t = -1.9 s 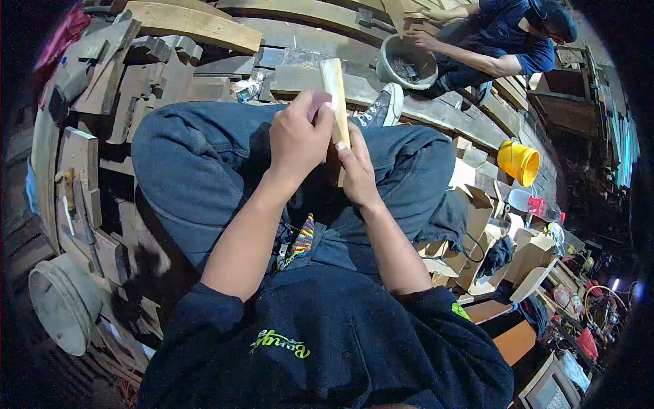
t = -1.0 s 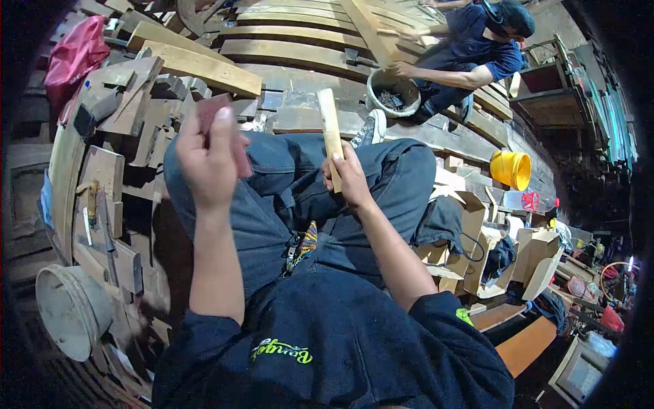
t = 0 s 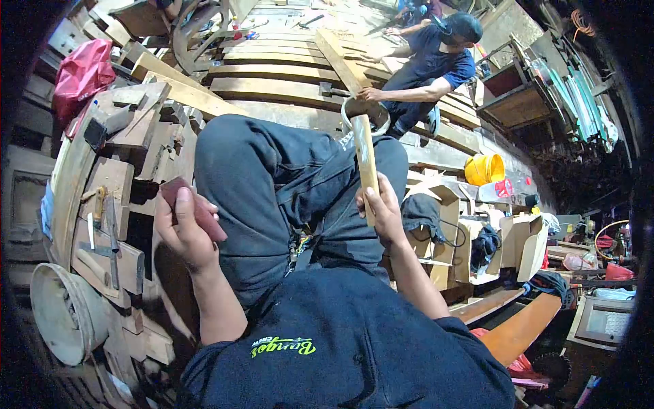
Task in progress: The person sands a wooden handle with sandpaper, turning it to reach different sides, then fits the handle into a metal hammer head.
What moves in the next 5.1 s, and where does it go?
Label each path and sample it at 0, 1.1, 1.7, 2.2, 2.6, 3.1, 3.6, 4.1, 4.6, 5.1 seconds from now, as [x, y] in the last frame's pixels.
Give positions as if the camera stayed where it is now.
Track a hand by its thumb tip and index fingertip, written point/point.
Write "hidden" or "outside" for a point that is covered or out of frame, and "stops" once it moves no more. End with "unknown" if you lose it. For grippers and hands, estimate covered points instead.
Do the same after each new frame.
light wooden handle: [367, 166] [400, 170] [365, 184] [262, 214] [246, 225] [239, 227] stops
reddish-brown sandpaper: [194, 209] [367, 250] [355, 228] [167, 216] [212, 213] [210, 214] [224, 218] [213, 217] stops
left hand: [179, 188]/[189, 186] [374, 261]/[365, 244] [366, 237]/[362, 224] [155, 201]/[160, 195] [210, 206]/[218, 212] [215, 204]/[210, 219] [229, 211]/[223, 223] [217, 205]/[215, 221] [223, 213]/[219, 230] [221, 207]/[220, 225]
right hand: [365, 186]/[363, 170] [396, 193]/[395, 176] [364, 214]/[361, 193] [277, 244]/[270, 227] [260, 249]/[254, 229] [251, 246]/[248, 228] [253, 243]/[249, 226] stops

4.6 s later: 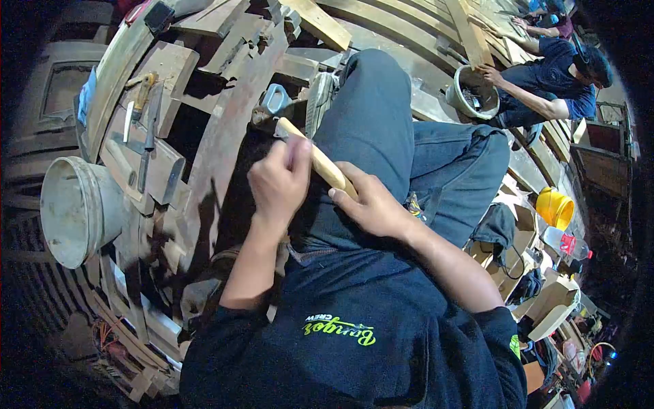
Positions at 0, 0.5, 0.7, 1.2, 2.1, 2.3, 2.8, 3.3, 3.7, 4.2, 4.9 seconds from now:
reddish-brown sandpaper: [295, 149] [297, 143] [287, 139] [303, 148] [289, 120] [290, 121] [296, 128] [298, 137] [306, 141] [297, 136] [300, 141]
left hand: [307, 141]/[292, 160] [306, 133]/[296, 153] [297, 132]/[284, 154] [313, 140]/[300, 154] [296, 118]/[284, 129] [298, 119]/[281, 130] [303, 124]/[293, 140] [308, 132]/[293, 146] [314, 137]/[300, 152] [305, 131]/[294, 149] [309, 135]/[296, 153]

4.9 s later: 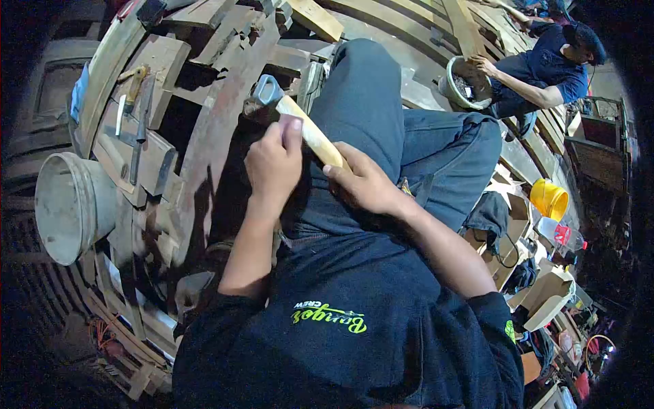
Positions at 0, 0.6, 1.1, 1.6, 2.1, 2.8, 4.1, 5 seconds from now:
reddish-brown sandpaper: [289, 127] [276, 122] [279, 120] [287, 123] [279, 119] [271, 113] [269, 111] [275, 117]
left hand: [298, 121]/[286, 139] [283, 116]/[275, 135] [286, 112]/[278, 129] [291, 114]/[281, 131] [285, 109]/[275, 123] [281, 105]/[276, 113] [275, 104]/[270, 117] [282, 108]/[275, 118]

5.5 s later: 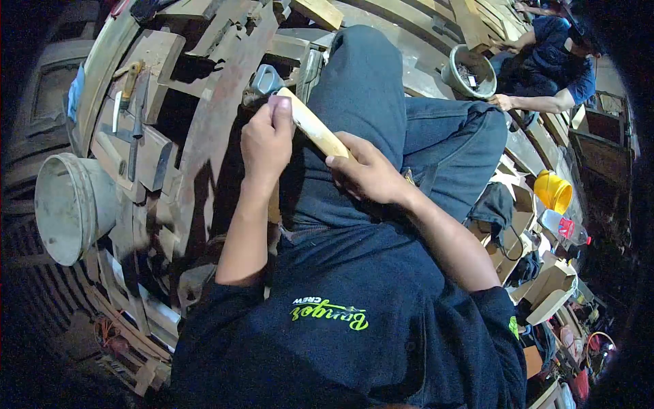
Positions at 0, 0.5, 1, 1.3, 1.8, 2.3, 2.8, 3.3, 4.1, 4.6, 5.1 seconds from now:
reddish-brown sandpaper: [279, 107] [275, 105] [275, 106] [281, 109] [277, 107] [278, 110] [289, 116] [293, 121] stops
left hand: [286, 99]/[282, 110] [281, 97]/[276, 105] [282, 95]/[280, 106] [290, 99]/[285, 109] [283, 97]/[280, 108] [286, 101]/[280, 117] [297, 110]/[290, 124] [300, 112]/[294, 125] stops

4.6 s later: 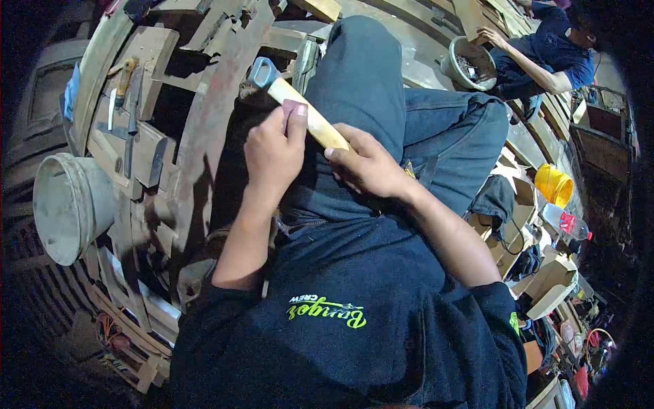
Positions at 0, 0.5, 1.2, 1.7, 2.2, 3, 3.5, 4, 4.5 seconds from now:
reddish-brown sandpaper: [293, 111] [290, 110] [287, 104] [286, 102] [287, 106] [284, 107] [278, 99] [269, 93] [268, 96]
left hand: [303, 105]/[295, 117] [299, 103]/[291, 116] [296, 97]/[291, 110] [295, 97]/[287, 114] [294, 100]/[290, 112] [291, 98]/[285, 111] [287, 90]/[282, 100] [278, 87]/[274, 98] [278, 87]/[270, 99]

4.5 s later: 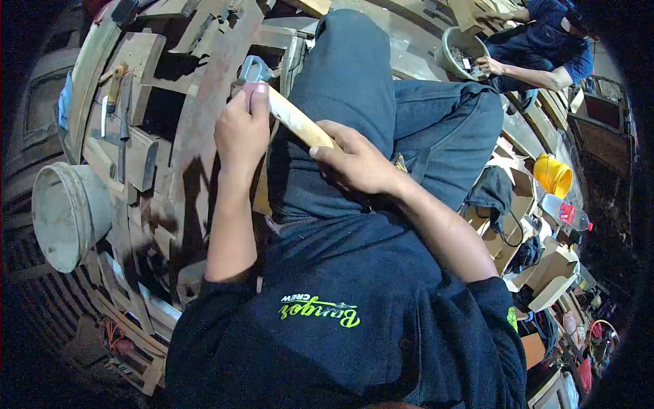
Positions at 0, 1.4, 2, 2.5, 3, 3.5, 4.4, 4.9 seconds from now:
light wooden handle: [299, 124] [261, 111] [240, 97] [222, 72] [250, 59] [243, 55] [249, 88] [252, 91]
reddish-brown sandpaper: [254, 95] [214, 86] [183, 108] [203, 112] [204, 121] [197, 117] [221, 91] [228, 92]
left hand: [263, 86]/[257, 99] [217, 72]/[227, 83] [176, 89]/[191, 102] [196, 88]/[210, 101] [195, 99]/[206, 105] [186, 93]/[199, 98] [223, 80]/[224, 90] [232, 79]/[234, 93]
right hand: [311, 151]/[310, 145] [268, 139]/[274, 128] [249, 115]/[253, 108] [245, 89]/[236, 73] [270, 63]/[271, 63] [247, 72]/[249, 80] [259, 105]/[262, 102] [261, 106]/[266, 104]

